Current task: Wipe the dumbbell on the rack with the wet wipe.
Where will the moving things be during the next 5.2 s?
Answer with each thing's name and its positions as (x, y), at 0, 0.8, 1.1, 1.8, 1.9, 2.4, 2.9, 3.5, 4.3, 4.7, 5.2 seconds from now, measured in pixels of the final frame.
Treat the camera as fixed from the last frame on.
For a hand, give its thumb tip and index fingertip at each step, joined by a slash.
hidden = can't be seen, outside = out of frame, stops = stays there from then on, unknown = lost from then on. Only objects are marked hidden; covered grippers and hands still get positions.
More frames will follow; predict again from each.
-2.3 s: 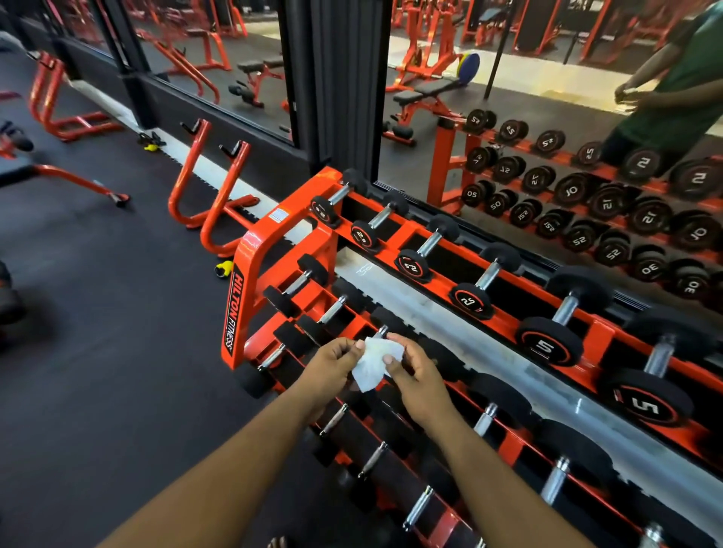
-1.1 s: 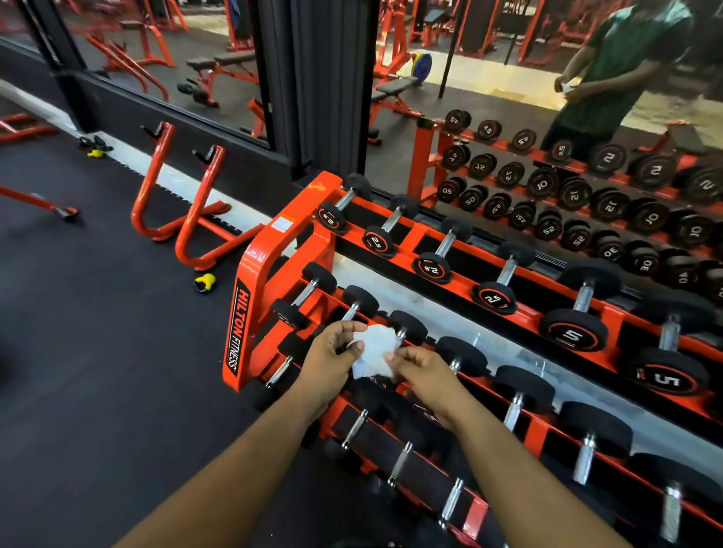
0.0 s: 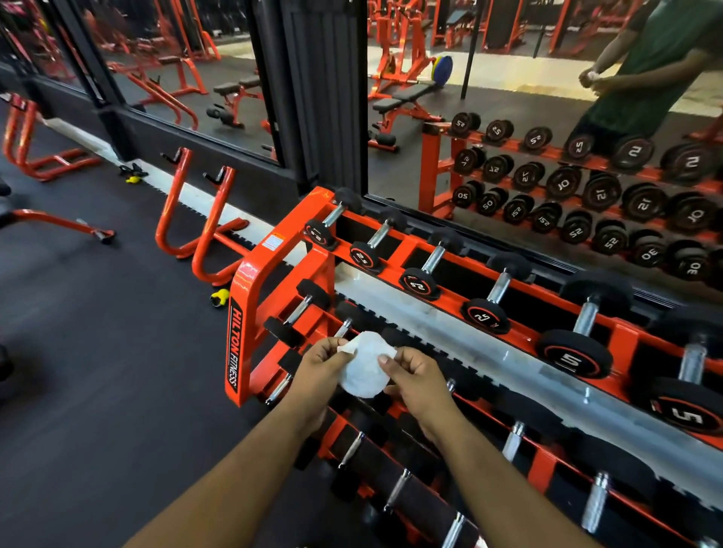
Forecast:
white wet wipe: (365, 365) (345, 333) (326, 334) (318, 334) (320, 328) (324, 337) (318, 334) (323, 345) (324, 337) (324, 349) (326, 335)
left hand: (352, 352)/(354, 352) (320, 331)/(324, 339) (317, 334)/(324, 320) (305, 310)/(306, 314) (296, 303)/(302, 313) (304, 317)/(311, 306) (307, 309)/(307, 302) (304, 311)/(302, 307) (316, 318)/(319, 315) (320, 322)/(320, 310) (302, 310)/(307, 328)
right hand: (379, 357)/(383, 371) (374, 327)/(368, 325) (344, 328)/(341, 331) (347, 313)/(340, 316) (351, 314)/(347, 317) (351, 328)/(349, 314) (334, 319)/(330, 327) (356, 319)/(352, 326) (350, 330)/(350, 306) (341, 325)/(335, 336) (363, 321)/(353, 325)

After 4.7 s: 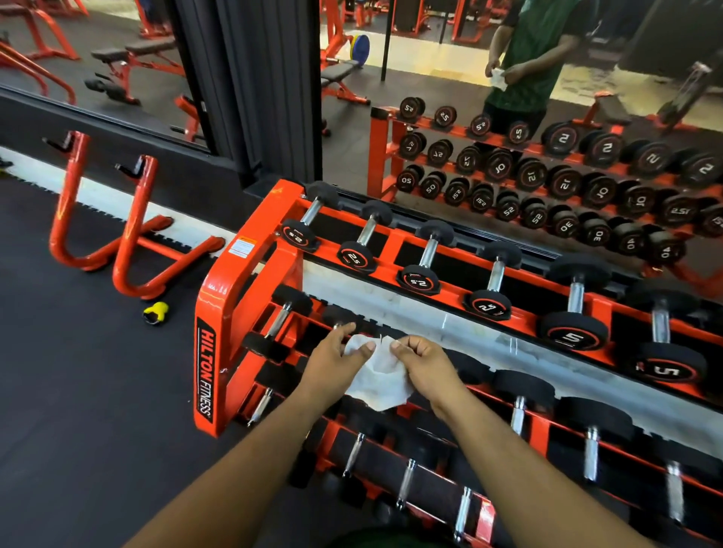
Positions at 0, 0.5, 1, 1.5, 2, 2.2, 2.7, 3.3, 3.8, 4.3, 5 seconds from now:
white wet wipe: (378, 374) (376, 357) (387, 362) (393, 368) (387, 358) (386, 361) (372, 347) (365, 361) (351, 372) (371, 343) (405, 342)
left hand: (371, 344)/(359, 329) (343, 332)/(351, 352) (365, 359)/(358, 324) (367, 346)/(365, 348) (359, 311)/(359, 324) (382, 353)/(387, 358) (358, 344)/(362, 338) (336, 319)/(354, 329) (348, 353)/(352, 352) (365, 349)/(365, 349) (393, 341)/(393, 330)
right hand: (395, 344)/(389, 357) (416, 336)/(404, 341) (413, 345)/(424, 330) (424, 329)/(435, 325) (393, 345)/(391, 349) (393, 348)/(385, 350) (403, 353)/(391, 341) (404, 342)/(388, 347) (367, 346)/(363, 326) (381, 339)/(377, 338) (427, 336)/(415, 328)

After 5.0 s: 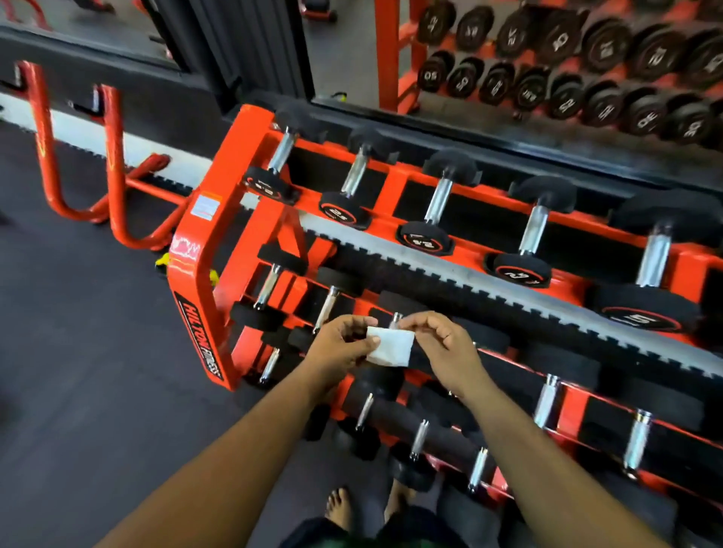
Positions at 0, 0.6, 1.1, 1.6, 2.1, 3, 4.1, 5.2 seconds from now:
white wet wipe: (390, 346) (406, 355) (402, 340) (401, 331) (387, 325) (388, 342) (393, 334) (384, 328)
left hand: (375, 343)/(376, 327) (386, 366)/(371, 351) (392, 369)/(359, 343) (393, 370)/(355, 343) (394, 370)/(357, 343) (392, 371)/(356, 342) (390, 375)/(360, 341) (393, 379)/(362, 341)
right hand: (420, 335)/(403, 327) (409, 351)/(410, 351) (399, 344)/(395, 334) (394, 327)/(396, 322) (389, 318)/(387, 321) (389, 332)/(388, 334) (402, 356)/(393, 333) (389, 340)/(383, 319)

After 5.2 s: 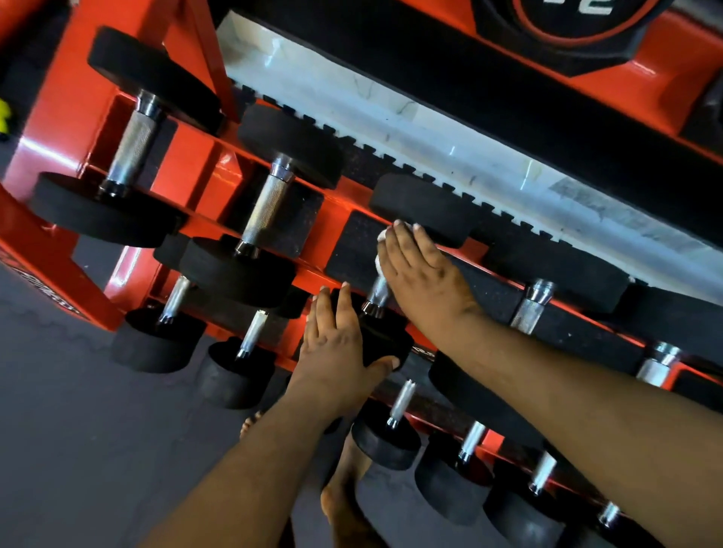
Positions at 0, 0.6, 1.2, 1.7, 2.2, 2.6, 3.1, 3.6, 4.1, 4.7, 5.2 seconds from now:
white wet wipe: (383, 253) (379, 277) (410, 252) (394, 299) (371, 296) (300, 242) (253, 190) (250, 227) (271, 236) (256, 192) (279, 196)
left hand: (399, 353)/(337, 277) (397, 354)/(338, 279) (395, 354)/(339, 280) (395, 351)/(334, 275) (383, 355)/(325, 282) (297, 320)/(265, 252) (257, 282)/(187, 214) (255, 284)/(194, 215) (254, 286)/(195, 215) (247, 285)/(201, 216) (250, 285)/(206, 217)
right hand: (392, 277)/(382, 235) (410, 312)/(380, 273) (389, 258)/(393, 247) (386, 290)/(382, 301) (405, 325)/(364, 307) (322, 258)/(300, 220) (285, 224)/(249, 189) (266, 258)/(239, 242) (276, 226)/(264, 215) (249, 178)/(249, 179) (260, 166)/(274, 172)

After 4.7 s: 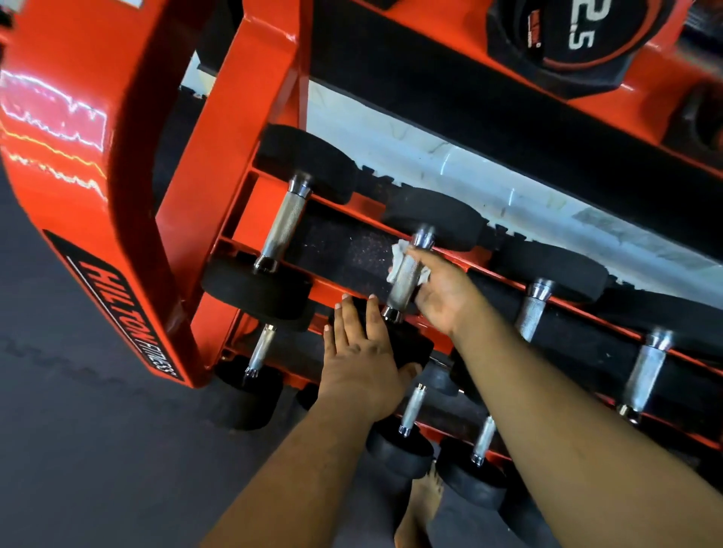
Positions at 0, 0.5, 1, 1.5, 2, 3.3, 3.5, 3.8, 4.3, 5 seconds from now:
white wet wipe: (404, 263) (426, 266) (402, 262) (394, 290) (399, 244) (428, 282) (362, 260) (251, 239) (274, 222) (287, 206)
left hand: (418, 355)/(363, 290) (419, 355)/(366, 291) (418, 359)/(367, 290) (418, 359)/(367, 291) (419, 359)/(369, 291) (384, 353)/(331, 285) (311, 315)/(256, 257) (289, 299)/(209, 242) (287, 299)/(220, 236) (283, 299)/(220, 238)
right hand: (401, 252)/(394, 250) (413, 241)/(415, 242) (394, 245)/(395, 251) (382, 275)/(381, 282) (426, 271)/(403, 242) (434, 280)/(422, 270) (367, 254)/(359, 246) (271, 252)/(248, 235) (309, 248)/(264, 224) (295, 232)/(289, 200)

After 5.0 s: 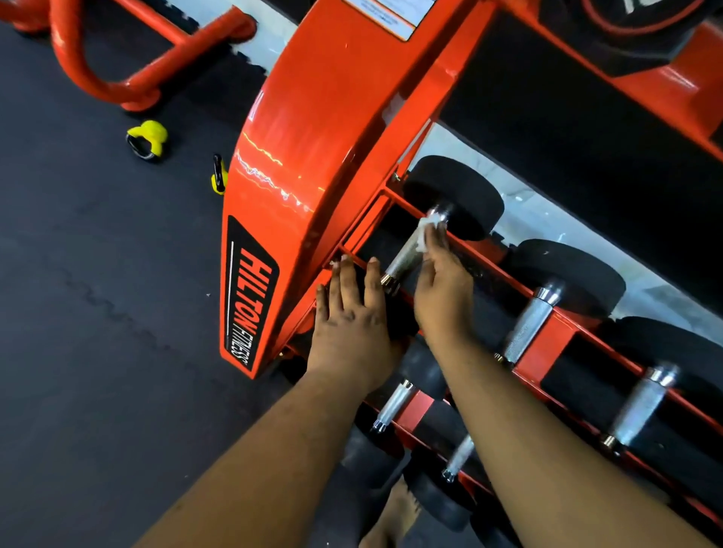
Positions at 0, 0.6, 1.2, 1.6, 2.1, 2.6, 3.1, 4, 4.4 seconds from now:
white wet wipe: (426, 232) (403, 239) (408, 264) (409, 224) (393, 257) (402, 251) (416, 263) (420, 288) (394, 376)
left hand: (409, 324)/(365, 252) (411, 324)/(365, 251) (409, 323)/(364, 250) (409, 325)/(365, 251) (408, 323)/(366, 252) (410, 323)/(370, 254) (410, 324)/(369, 251) (409, 327)/(370, 252) (351, 378)/(336, 359)
right hand: (428, 259)/(428, 226) (414, 233)/(402, 227) (412, 255)/(399, 258) (423, 249)/(406, 215) (412, 296)/(380, 273) (422, 264)/(403, 230) (435, 287)/(407, 256) (414, 283)/(407, 282) (388, 378)/(389, 366)

